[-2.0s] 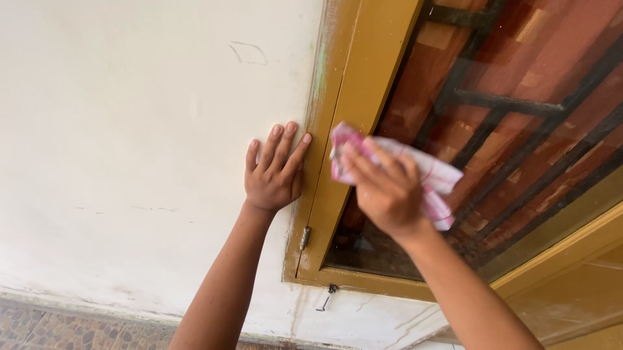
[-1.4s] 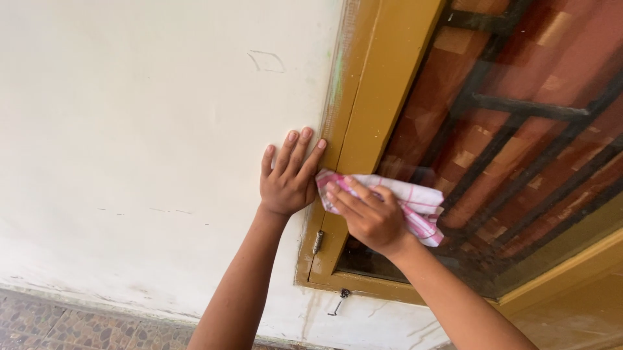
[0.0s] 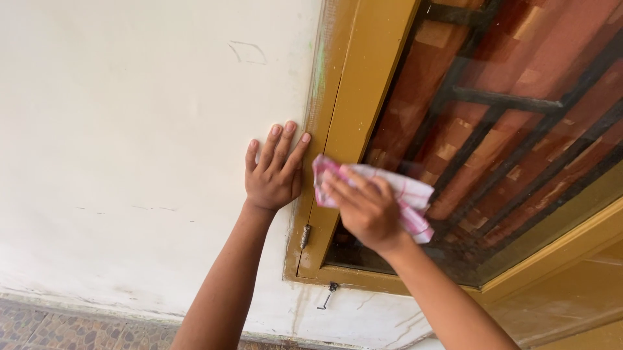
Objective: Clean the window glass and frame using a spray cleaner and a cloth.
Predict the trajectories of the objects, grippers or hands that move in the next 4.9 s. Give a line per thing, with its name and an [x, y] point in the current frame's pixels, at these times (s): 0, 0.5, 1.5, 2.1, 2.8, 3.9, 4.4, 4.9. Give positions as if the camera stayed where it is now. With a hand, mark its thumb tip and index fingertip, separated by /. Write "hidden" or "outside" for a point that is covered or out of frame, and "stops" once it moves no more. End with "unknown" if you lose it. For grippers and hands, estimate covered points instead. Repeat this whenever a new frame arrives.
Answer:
pink and white checkered cloth: [378, 194] [369, 182] [372, 179] [454, 131] [443, 173] [443, 173] [469, 132] [446, 182]
left hand: [296, 157]/[304, 131] [297, 156]/[305, 130] [299, 155]/[306, 129] [296, 150]/[302, 123] [370, 130]/[384, 90] [381, 133]/[384, 92] stops
right hand: [337, 194]/[322, 188] [331, 175]/[319, 168] [333, 177]/[322, 169] [409, 121]/[391, 107] [393, 169]/[380, 163] [391, 170]/[380, 165] [424, 117]/[413, 109] [398, 191]/[385, 179]

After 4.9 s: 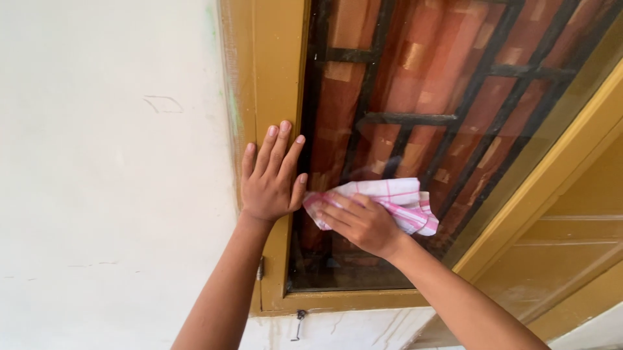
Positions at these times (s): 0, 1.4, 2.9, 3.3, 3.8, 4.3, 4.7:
pink and white checkered cloth: [375, 204] [393, 170] [362, 162] [368, 180] [390, 143] [357, 213] [393, 170]
left hand: [302, 169]/[298, 134] [300, 171]/[295, 135] [302, 171]/[296, 134] [303, 176]/[297, 138] [303, 170]/[300, 134] [300, 169]/[296, 134] [297, 194]/[291, 160]
right hand: [334, 219]/[320, 210] [353, 165]/[339, 161] [330, 156]/[312, 146] [331, 174]/[315, 171] [350, 134]/[340, 122] [313, 207]/[304, 204] [352, 165]/[332, 155]

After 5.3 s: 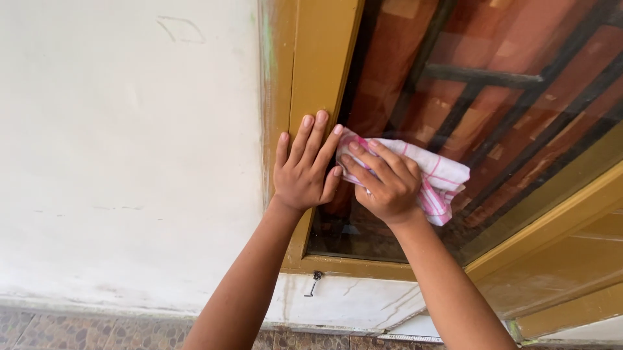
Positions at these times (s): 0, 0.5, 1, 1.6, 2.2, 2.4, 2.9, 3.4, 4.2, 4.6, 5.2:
pink and white checkered cloth: [404, 172] [386, 225] [446, 152] [404, 212] [424, 155] [409, 180] [453, 171] [433, 161] [471, 125] [399, 185] [442, 180]
left hand: [338, 162]/[337, 122] [341, 168]/[341, 129] [343, 167]/[342, 128] [345, 169]/[344, 129] [348, 171]/[343, 129] [349, 174]/[342, 130] [353, 178]/[345, 134] [352, 175]/[345, 132] [350, 171]/[342, 130] [347, 172]/[341, 131] [345, 175]/[339, 132]
right hand: [356, 163]/[344, 157] [340, 230]/[331, 221] [398, 135]/[383, 129] [353, 208]/[344, 201] [374, 140]/[365, 134] [359, 169]/[348, 163] [402, 160]/[391, 156] [379, 148]/[371, 141] [420, 107]/[406, 97] [347, 176]/[342, 170] [399, 174]/[381, 167]

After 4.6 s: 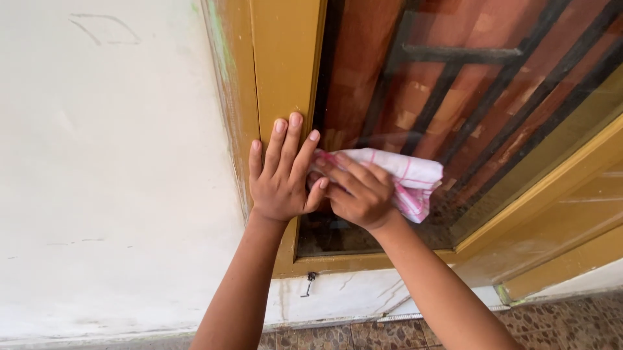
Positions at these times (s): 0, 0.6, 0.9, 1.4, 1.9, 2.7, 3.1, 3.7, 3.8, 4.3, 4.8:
pink and white checkered cloth: [382, 180] [427, 170] [447, 137] [413, 204] [521, 202] [493, 166] [513, 152] [523, 168] [510, 180] [594, 121] [563, 150]
left hand: [324, 173]/[311, 127] [322, 177]/[309, 129] [321, 174]/[309, 129] [335, 184]/[320, 140] [455, 216]/[485, 172] [493, 204]/[549, 163] [481, 166]/[562, 129] [511, 177]/[575, 152] [502, 191]/[552, 168] [582, 135]/outside [561, 163]/outside
right hand: [325, 176]/[318, 170] [380, 168]/[360, 164] [399, 126]/[376, 117] [364, 211]/[351, 199] [455, 195]/[469, 197] [498, 164]/[509, 159] [599, 183]/outside outside outside [603, 151]/outside [588, 147]/[611, 118]

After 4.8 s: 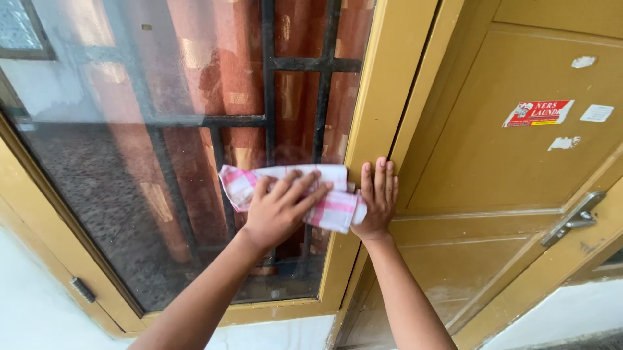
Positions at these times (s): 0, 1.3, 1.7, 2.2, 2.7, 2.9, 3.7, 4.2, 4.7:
pink and white checkered cloth: [293, 194] [267, 151] [290, 198] [291, 165] [291, 198] [283, 163] [287, 178] [288, 197] [280, 168]
left hand: [308, 205]/[329, 181] [287, 157]/[304, 131] [304, 206]/[323, 186] [305, 168]/[325, 148] [307, 205]/[324, 186] [307, 174]/[319, 151] [310, 186]/[322, 166] [313, 202]/[323, 183] [311, 179]/[319, 153]

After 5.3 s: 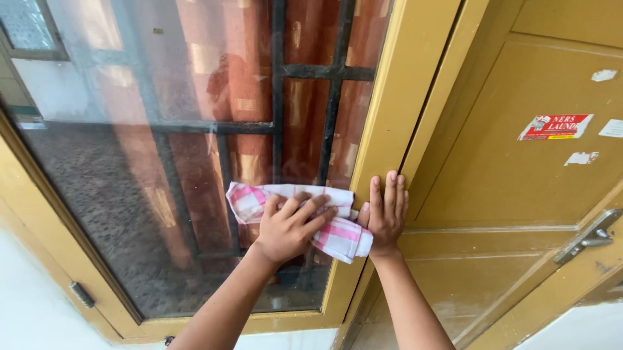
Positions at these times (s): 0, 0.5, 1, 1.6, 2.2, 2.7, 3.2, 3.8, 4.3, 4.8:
pink and white checkered cloth: [301, 217] [297, 194] [296, 189] [297, 209] [301, 208] [300, 168] [301, 207] [302, 200] [332, 179] [349, 174]
left hand: [319, 225]/[333, 207] [319, 196]/[332, 177] [316, 197]/[334, 174] [315, 215]/[331, 197] [323, 215]/[335, 194] [323, 179]/[336, 152] [311, 216]/[333, 192] [305, 208]/[325, 181] [340, 180]/[368, 158] [358, 184]/[381, 157]
right hand: [368, 203]/[376, 178] [354, 210]/[374, 181] [352, 211]/[369, 181] [351, 203]/[365, 178] [348, 208]/[370, 178] [358, 205]/[368, 181] [342, 210]/[368, 180] [347, 213]/[369, 175] [350, 222]/[377, 161] [376, 189]/[386, 153]

